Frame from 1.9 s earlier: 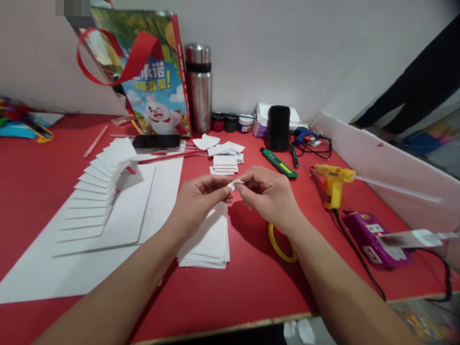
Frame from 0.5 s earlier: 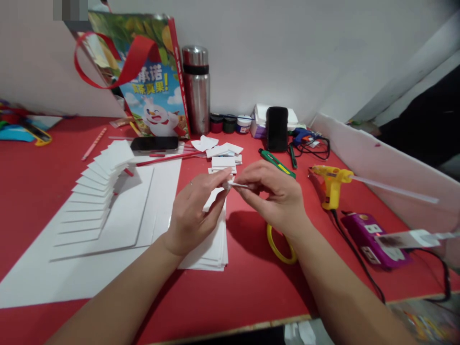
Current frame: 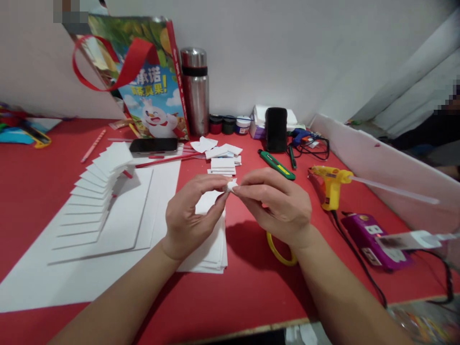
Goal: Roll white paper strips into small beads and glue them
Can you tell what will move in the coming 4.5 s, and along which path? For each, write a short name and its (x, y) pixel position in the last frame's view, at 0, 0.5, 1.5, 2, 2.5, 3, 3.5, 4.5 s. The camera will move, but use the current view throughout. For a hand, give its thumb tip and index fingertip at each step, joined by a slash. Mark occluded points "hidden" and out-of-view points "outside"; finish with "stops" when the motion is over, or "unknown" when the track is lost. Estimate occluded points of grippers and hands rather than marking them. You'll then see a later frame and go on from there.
left hand: (205, 197)/(211, 184) (203, 199)/(217, 193) (202, 196)/(212, 189) (207, 194)/(210, 184) (206, 192)/(209, 173) (206, 193)/(207, 171) (210, 194)/(213, 181) (213, 199)/(213, 191)
right hand: (223, 193)/(215, 197) (210, 197)/(220, 175) (210, 190)/(213, 186) (219, 188)/(213, 187) (213, 186)/(212, 182) (217, 194)/(213, 196) (217, 194)/(211, 195) (212, 192)/(214, 190)

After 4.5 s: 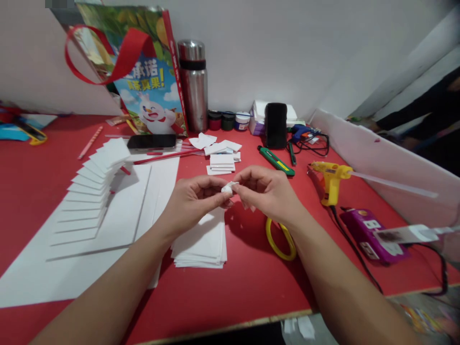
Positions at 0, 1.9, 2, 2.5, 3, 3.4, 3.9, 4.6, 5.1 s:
rolled white paper strip bead: (229, 188) (233, 191) (234, 191) (237, 191) (237, 193) (237, 194) (237, 194) (237, 194) (239, 199)
yellow hot glue gun: (331, 176) hidden (351, 175) (366, 219) (308, 224) (303, 224) (303, 226) (306, 227) (346, 207)
left hand: (212, 193)/(212, 187) (211, 193)/(207, 188) (212, 193)/(209, 189) (216, 194)/(209, 190) (220, 197)/(214, 193) (223, 199)/(214, 194) (222, 199)/(215, 197) (221, 198)/(215, 196) (220, 201)/(215, 201)

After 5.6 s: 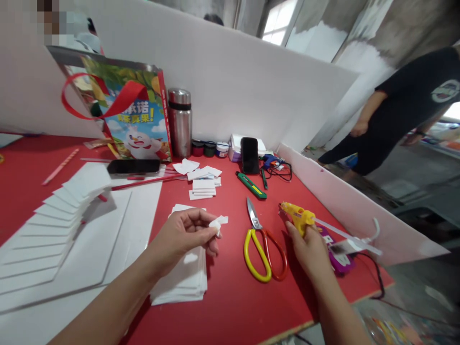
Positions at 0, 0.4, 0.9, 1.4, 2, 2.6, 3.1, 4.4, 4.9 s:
rolled white paper strip bead: (217, 223) (217, 224) (215, 221) (215, 222) (214, 221) (212, 221) (212, 221) (209, 218) (209, 213)
left hand: (199, 227)/(196, 223) (200, 228)/(197, 230) (199, 228)/(200, 225) (198, 226)/(199, 225) (198, 224)/(201, 225) (198, 223)/(198, 224) (198, 223)/(197, 224) (197, 221)/(189, 222) (193, 218)/(190, 216)
right hand: (268, 220)/(268, 223) (281, 253)/(291, 236) (210, 221)/(200, 212) (211, 225)/(201, 215) (210, 226)/(198, 218) (208, 226)/(194, 218) (208, 227)/(193, 219) (203, 235)/(191, 211) (205, 234)/(195, 205)

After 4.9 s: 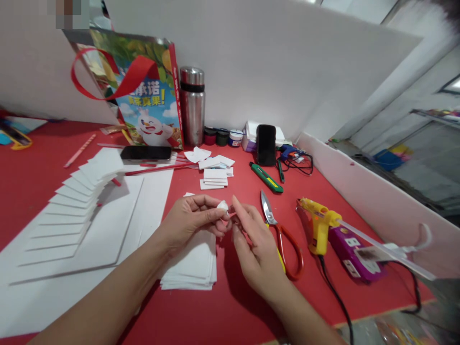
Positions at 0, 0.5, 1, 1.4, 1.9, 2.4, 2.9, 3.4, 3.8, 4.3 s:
rolled white paper strip bead: (223, 206) (220, 205) (222, 202) (225, 209) (228, 217) stops
yellow hot glue gun: (321, 218) (321, 218) (321, 218) (321, 218) (321, 218) (321, 218) (323, 218) (348, 227) (282, 252) (280, 250)
left hand: (206, 210)/(202, 207) (205, 207)/(204, 206) (208, 211)/(207, 198) (210, 212)/(213, 201) (213, 219)/(220, 209) (212, 215)/(215, 213) (213, 214)/(214, 209) (211, 213)/(215, 211) (210, 212)/(212, 211) (212, 215)/(214, 215)
right hand: (218, 228)/(208, 197) (217, 231)/(204, 205) (219, 230)/(204, 205) (226, 223)/(215, 212) (219, 222)/(213, 216) (238, 220)/(229, 220) (292, 235)/(304, 228) (302, 228)/(297, 240) (243, 263)/(235, 265) (242, 256)/(237, 263)

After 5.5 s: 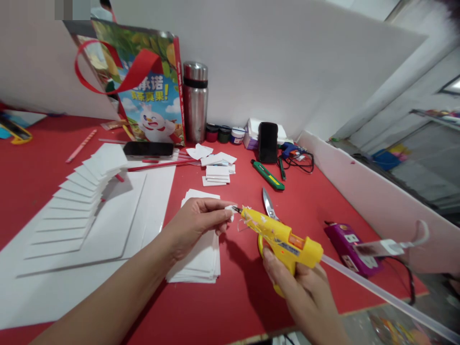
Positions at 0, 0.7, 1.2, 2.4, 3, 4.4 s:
yellow hot glue gun: (284, 245) (287, 243) (327, 217) (323, 217) stops
left hand: (215, 211)/(217, 211) (213, 205)/(213, 207) (213, 209)/(218, 206) (213, 209)/(220, 203) (216, 212)/(219, 216) (211, 207)/(217, 193)
right hand: (245, 251)/(242, 266) (247, 250)/(241, 255) (292, 217)/(305, 243) (231, 215)/(215, 197) (233, 219)/(215, 205) (229, 219)/(210, 205)

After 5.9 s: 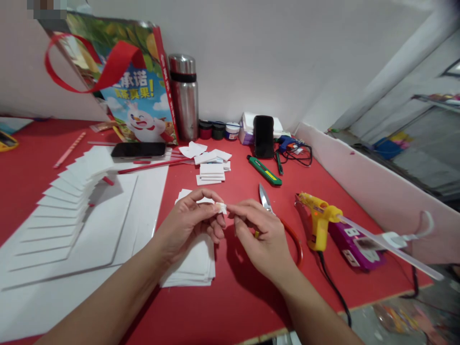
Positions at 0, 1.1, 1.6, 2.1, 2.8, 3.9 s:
left hand: (202, 205)/(201, 201) (200, 205)/(201, 202) (199, 204)/(199, 202) (204, 213)/(208, 206) (205, 222)/(209, 201) (208, 212)/(211, 206)
right hand: (219, 219)/(203, 210) (223, 216)/(207, 207) (220, 221)/(202, 208) (210, 215)/(208, 207) (211, 215)/(207, 210) (211, 214)/(213, 207)

